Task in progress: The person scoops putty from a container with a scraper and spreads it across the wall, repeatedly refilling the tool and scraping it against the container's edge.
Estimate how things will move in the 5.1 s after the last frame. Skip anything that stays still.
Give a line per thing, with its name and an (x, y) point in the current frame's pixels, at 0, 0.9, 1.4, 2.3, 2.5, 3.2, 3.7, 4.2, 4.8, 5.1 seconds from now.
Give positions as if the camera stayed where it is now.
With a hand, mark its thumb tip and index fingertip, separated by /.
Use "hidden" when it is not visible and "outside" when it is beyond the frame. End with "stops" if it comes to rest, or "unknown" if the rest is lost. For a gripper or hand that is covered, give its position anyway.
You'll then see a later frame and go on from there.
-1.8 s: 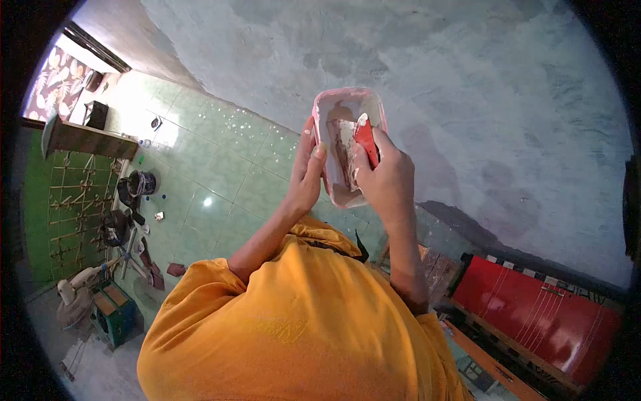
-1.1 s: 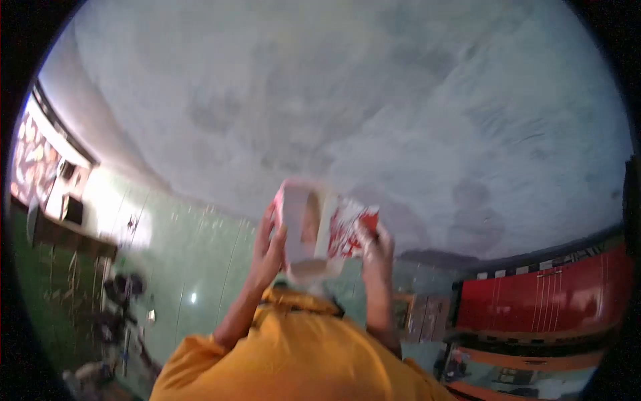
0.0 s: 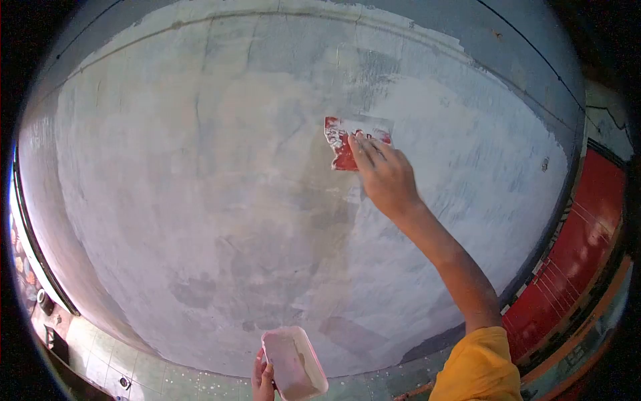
pink plastic putty container: (294, 364) (298, 367) (296, 367) (296, 366) (297, 366) (293, 364) (309, 374) (352, 388) (370, 392) (370, 393)
red putty scraper: (354, 142) (339, 59) (344, 30) (365, 68) (360, 39) (321, 344) (346, 358) (374, 375) (407, 352) (401, 358)
left hand: (264, 365)/(259, 352) (270, 368)/(267, 355) (269, 368)/(268, 357) (269, 366)/(267, 357) (271, 364)/(268, 352) (270, 366)/(260, 348) (281, 374)/(278, 367) (331, 392)/(318, 383) (367, 388)/(336, 376) (374, 383)/(343, 368)
right hand: (362, 155)/(357, 135) (356, 60)/(348, 51) (358, 31)/(349, 22) (386, 68)/(373, 57) (374, 42)/(366, 33) (333, 341)/(329, 339) (348, 369)/(345, 360) (367, 389)/(367, 371) (417, 345)/(415, 332) (409, 350)/(405, 336)

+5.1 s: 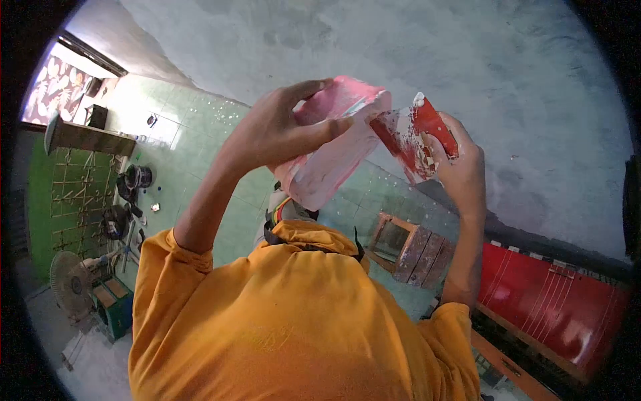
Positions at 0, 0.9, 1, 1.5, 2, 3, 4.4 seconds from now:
pink plastic putty container: (330, 143) (290, 134) (283, 127) (282, 86) (286, 72) (283, 89) (279, 97)
red putty scraper: (413, 138) (308, 178) (304, 174) hidden hidden hidden outside
left hand: (343, 126)/(325, 85) (301, 105)/(289, 113) (290, 96)/(281, 107) (255, 57)/(272, 64) (255, 50)/(276, 55) (261, 63)/(276, 66) (261, 72)/(271, 74)
right hand: (430, 136)/(439, 115) (322, 166)/(315, 163) (320, 162)/(309, 158) unknown

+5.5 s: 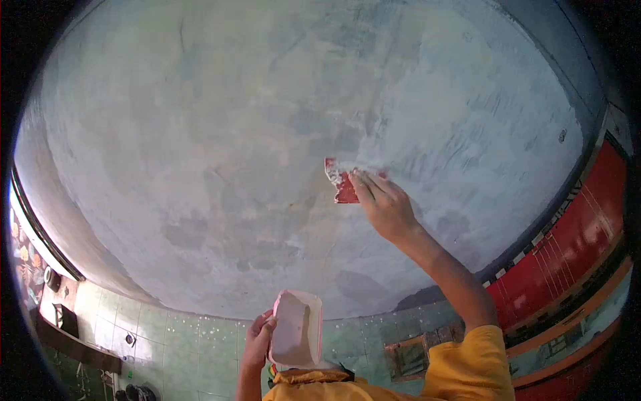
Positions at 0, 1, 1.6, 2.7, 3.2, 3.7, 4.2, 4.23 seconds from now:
pink plastic putty container: (296, 330) (292, 328) (297, 306) (359, 312) (359, 317) (352, 318) (340, 331) (339, 332)
red putty scraper: (350, 180) (345, 184) (340, 293) (371, 307) (378, 311) (380, 303) (344, 334) (344, 335)
left hand: (274, 320)/(276, 312) (267, 319)/(268, 311) (275, 307)/(267, 291) (347, 322)/(331, 311) (346, 325)/(332, 317) (331, 327)/(326, 315) (321, 342)/(316, 329) (320, 343)/(315, 330)
right hand: (365, 189)/(357, 173) (354, 198)/(348, 181) (351, 289)/(348, 285) (374, 312)/(373, 301) (381, 305)/(379, 303) (383, 303)/(383, 294) (345, 333)/(347, 325) (345, 333)/(347, 326)

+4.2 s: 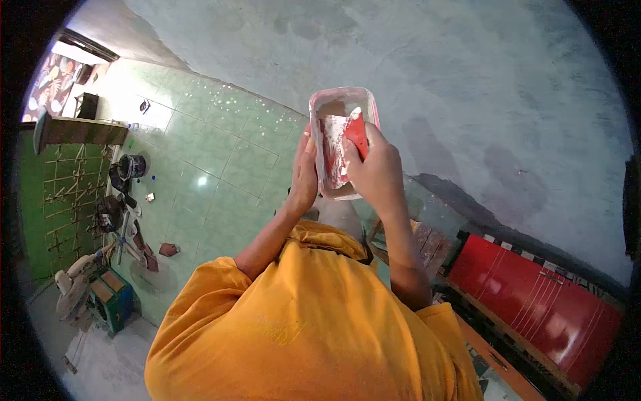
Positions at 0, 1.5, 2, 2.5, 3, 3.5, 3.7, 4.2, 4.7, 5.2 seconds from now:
pink plastic putty container: (344, 142) (327, 130) (323, 128) (321, 118) (322, 121) (314, 124) (311, 124) (306, 130) (316, 135) (308, 134)
red putty scraper: (345, 144) hidden hidden hidden hidden hidden hidden hidden outside outside
left hand: (310, 139)/(317, 123) (278, 121)/(296, 110) (276, 117)/(294, 106) (275, 107)/(293, 96) (275, 111)/(293, 98) (268, 118)/(283, 101) (267, 119)/(281, 105) (263, 126)/(278, 107) (275, 128)/(285, 111) (267, 130)/(277, 112)

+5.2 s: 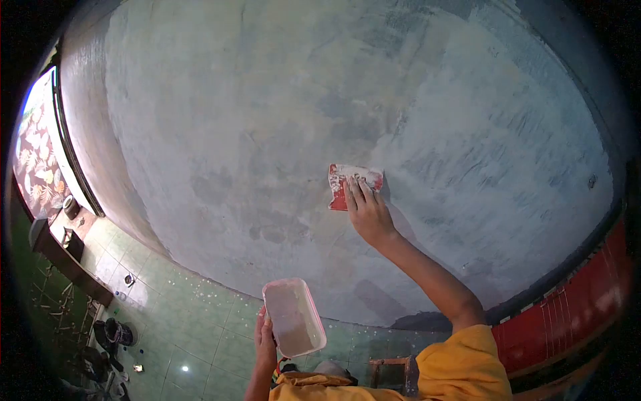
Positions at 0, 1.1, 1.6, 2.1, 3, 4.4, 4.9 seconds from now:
pink plastic putty container: (293, 318) (292, 315) (292, 314) (292, 315) (298, 312) (347, 344) (351, 355)
red putty scraper: (353, 186) (343, 186) (339, 181) (349, 202) (336, 293) (396, 322) (406, 339)
left hand: (266, 318)/(268, 306) (266, 315)/(267, 303) (265, 317)/(265, 303) (266, 316)/(266, 303) (274, 311)/(269, 299) (335, 335)/(320, 316) (352, 344)/(330, 327)
right hand: (354, 200)/(348, 180) (347, 200)/(341, 181) (350, 190)/(345, 172) (358, 209)/(353, 193) (347, 287)/(339, 286) (406, 318)/(408, 308) (413, 332)/(417, 321)

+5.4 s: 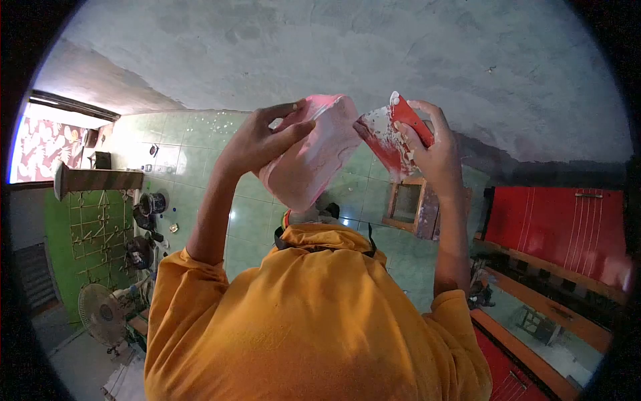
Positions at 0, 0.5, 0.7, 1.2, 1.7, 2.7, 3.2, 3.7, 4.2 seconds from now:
pink plastic putty container: (311, 152) (318, 137) (322, 131) (293, 123) (221, 107) (210, 146) stops
red putty scraper: (394, 135) (381, 138) (378, 142) (327, 159) (317, 18) outside (295, 11) (284, 2) (301, 7)
left hand: (309, 127)/(298, 107) (344, 108)/(323, 90) (352, 99)/(329, 95) (294, 93)/(287, 105) (203, 90)/(215, 95) (194, 132)/(204, 132) stops
right hand: (403, 125)/(413, 103) (391, 128)/(396, 111) (384, 130)/(387, 115) (334, 144)/(330, 139) (327, 18)/(328, 16) (309, 8)/outside (301, 22)/(292, 6) (290, 12)/outside (304, 19)/(296, 3)

